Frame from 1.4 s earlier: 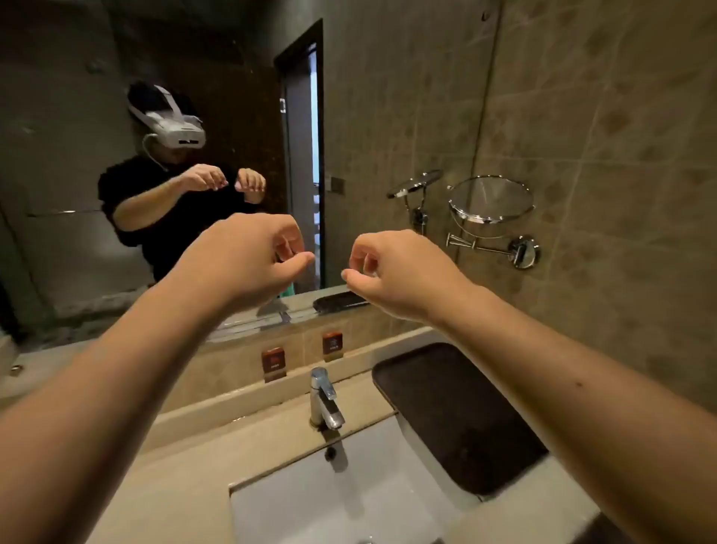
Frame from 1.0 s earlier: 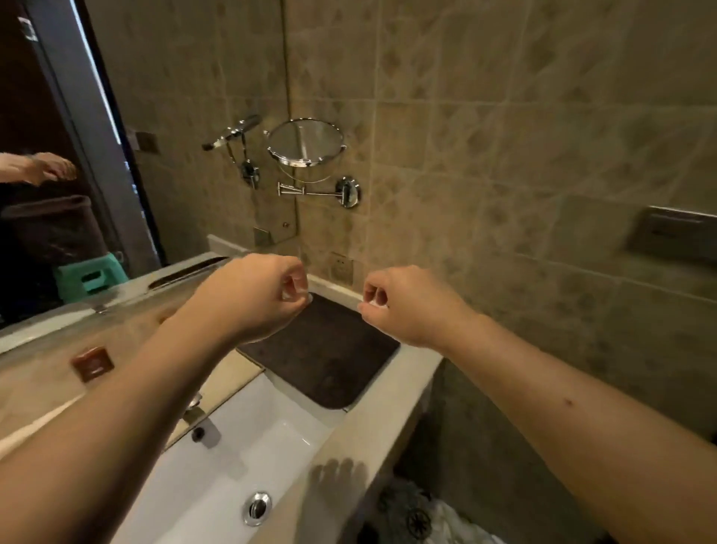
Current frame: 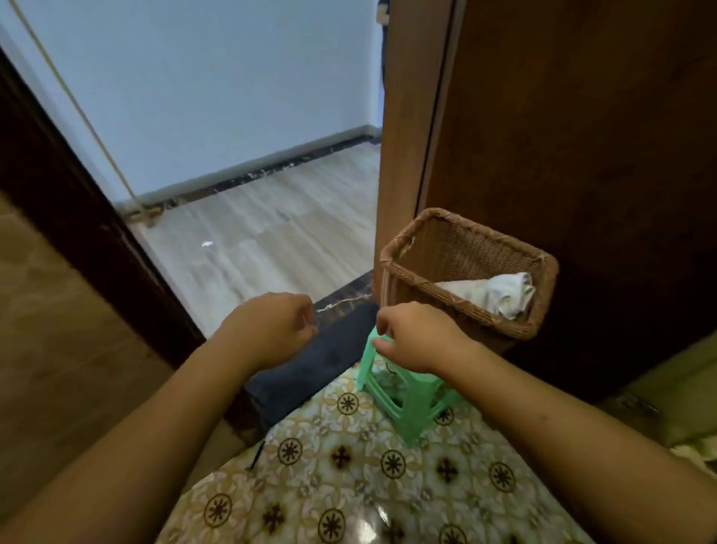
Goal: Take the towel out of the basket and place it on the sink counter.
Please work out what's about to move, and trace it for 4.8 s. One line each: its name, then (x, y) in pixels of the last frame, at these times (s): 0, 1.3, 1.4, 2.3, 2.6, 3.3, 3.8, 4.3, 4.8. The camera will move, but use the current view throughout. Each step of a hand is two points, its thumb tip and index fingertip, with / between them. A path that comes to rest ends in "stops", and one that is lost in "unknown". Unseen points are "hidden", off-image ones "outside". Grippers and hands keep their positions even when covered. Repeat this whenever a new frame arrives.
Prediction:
white rolled towel: (491, 295) (491, 295) (491, 295) (469, 294) (471, 299) (468, 277) (498, 203) (393, 157) outside
left hand: (316, 327)/(310, 323) (466, 275)/(462, 273) (467, 280)/(463, 276) (451, 306)/(453, 285) (449, 308)/(451, 289) (451, 285)/(444, 270) (478, 215)/(459, 200) (360, 183)/(333, 162) outside
right hand: (372, 336)/(379, 332) (494, 277)/(497, 276) (491, 281)/(495, 278) (486, 290)/(498, 281) (492, 292)/(500, 280) (495, 275)/(490, 261) (519, 183)/(510, 171) (427, 128)/(412, 105) (62, 412)/outside

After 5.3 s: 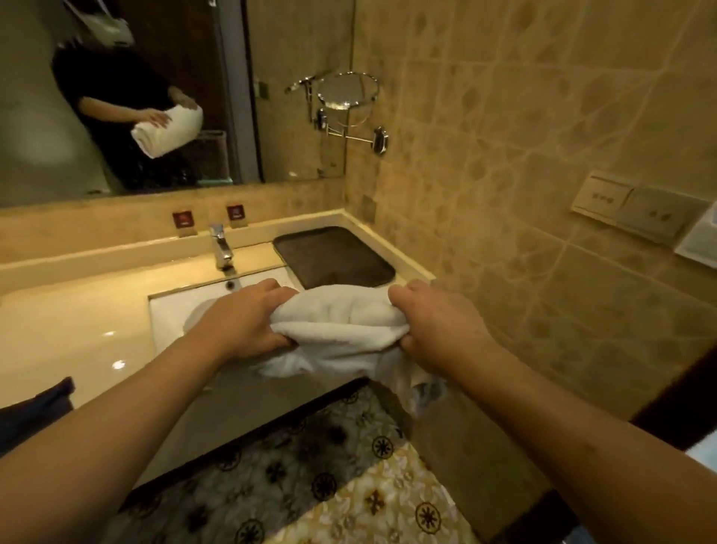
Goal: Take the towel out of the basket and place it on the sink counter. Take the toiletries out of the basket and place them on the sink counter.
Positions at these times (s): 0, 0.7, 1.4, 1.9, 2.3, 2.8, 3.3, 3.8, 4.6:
white rolled towel: (336, 331) (345, 246) (353, 230) (359, 240) (359, 242) stops
left hand: (304, 340)/(305, 300) (328, 244)/(327, 228) (343, 222)/(354, 216) (350, 230)/(358, 220) (352, 232)/(359, 222) (373, 235)/(370, 233) (492, 306)/(487, 304) outside unknown
right hand: (397, 334)/(395, 312) (381, 245)/(380, 234) (371, 235)/(378, 229) (374, 249)/(382, 242) (375, 253)/(380, 244) (393, 245)/(398, 245) (528, 323)/(533, 335) outside unknown

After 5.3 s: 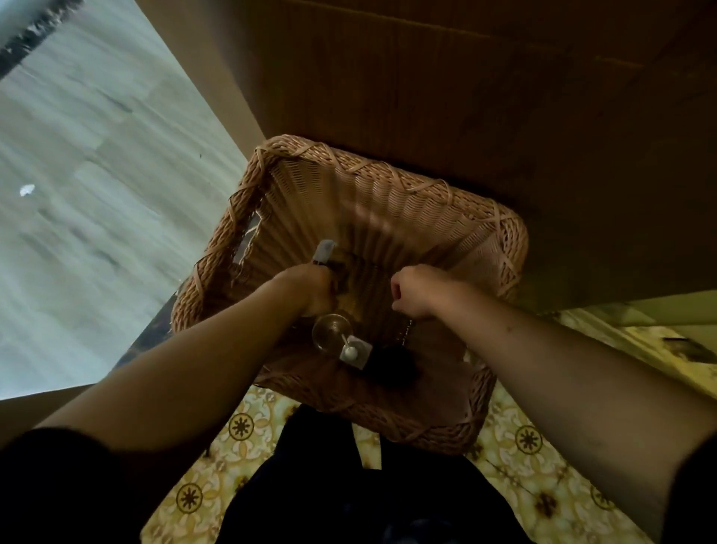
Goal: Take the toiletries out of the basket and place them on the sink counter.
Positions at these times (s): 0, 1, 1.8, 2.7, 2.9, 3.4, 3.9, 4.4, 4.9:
white pump bottle: (355, 352) hidden (270, 410) hidden hidden hidden hidden hidden hidden
dark pump bottle with white label: (392, 366) (373, 364) (350, 430) hidden hidden hidden hidden hidden hidden
left hand: (340, 302)/(335, 297) (345, 367)/(347, 357) (250, 403)/(241, 385) unknown
right hand: (394, 303)/(395, 298) (391, 372)/(385, 355) (332, 354)/(315, 349) unknown

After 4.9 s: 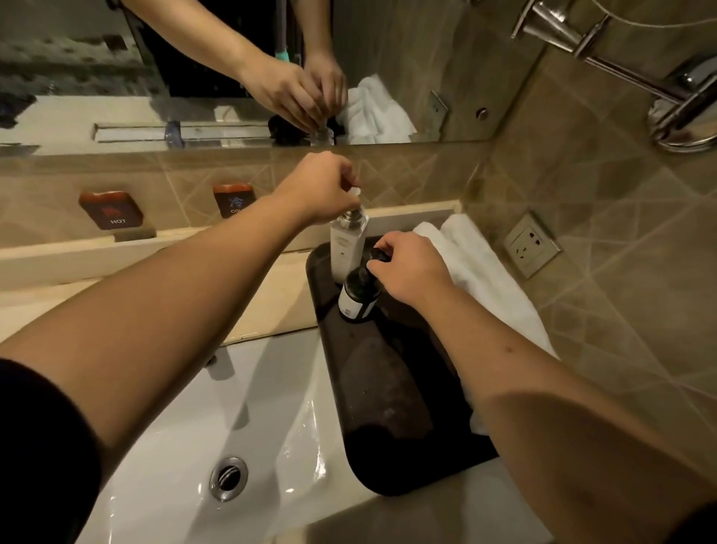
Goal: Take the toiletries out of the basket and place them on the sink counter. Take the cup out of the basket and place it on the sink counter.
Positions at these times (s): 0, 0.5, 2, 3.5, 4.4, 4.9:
left hand: (358, 200)/(357, 189) (370, 189)/(359, 174) unknown

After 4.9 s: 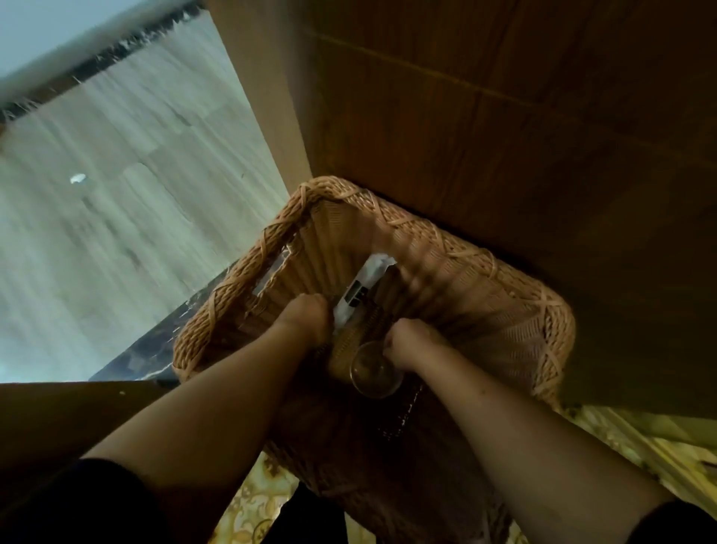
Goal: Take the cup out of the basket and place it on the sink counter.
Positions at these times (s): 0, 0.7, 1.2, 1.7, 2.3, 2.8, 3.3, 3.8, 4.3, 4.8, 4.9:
clear plastic cup with wrapped toothbrush: (345, 311) (210, 341) hidden hidden hidden hidden hidden hidden hidden hidden hidden
empty clear plastic cup: (376, 369) (308, 356) outside hidden hidden hidden hidden hidden hidden hidden hidden
left hand: (334, 322)/(326, 320) (211, 391)/(207, 401) unknown
right hand: (387, 348)/(387, 348) (325, 317)/(346, 346) outside unknown

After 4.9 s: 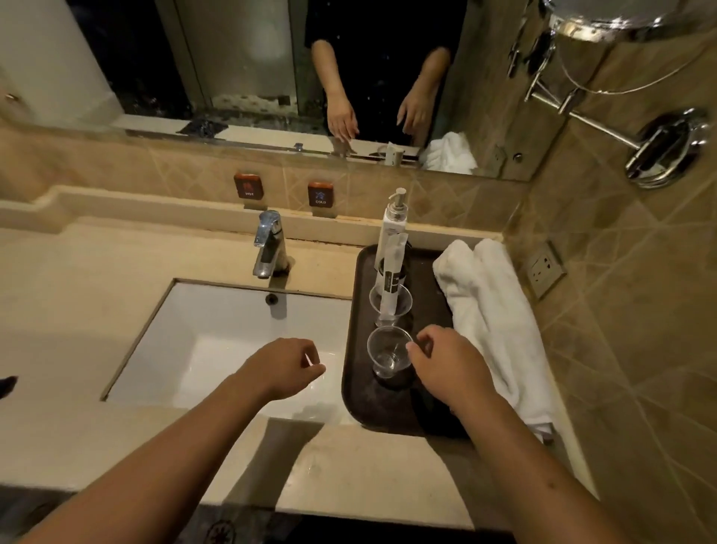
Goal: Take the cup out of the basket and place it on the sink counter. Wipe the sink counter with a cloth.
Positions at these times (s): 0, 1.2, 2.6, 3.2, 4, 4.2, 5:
dark navy cloth: (7, 387) (7, 387) (8, 434) (117, 365) (59, 396) (97, 375) (58, 359)
left hand: (326, 363)/(317, 362) outside outside outside outside unknown
right hand: (409, 339)/(417, 340) outside outside (43, 350)/(90, 330) outside/(21, 355) (28, 360)/(71, 337) outside/(5, 320)

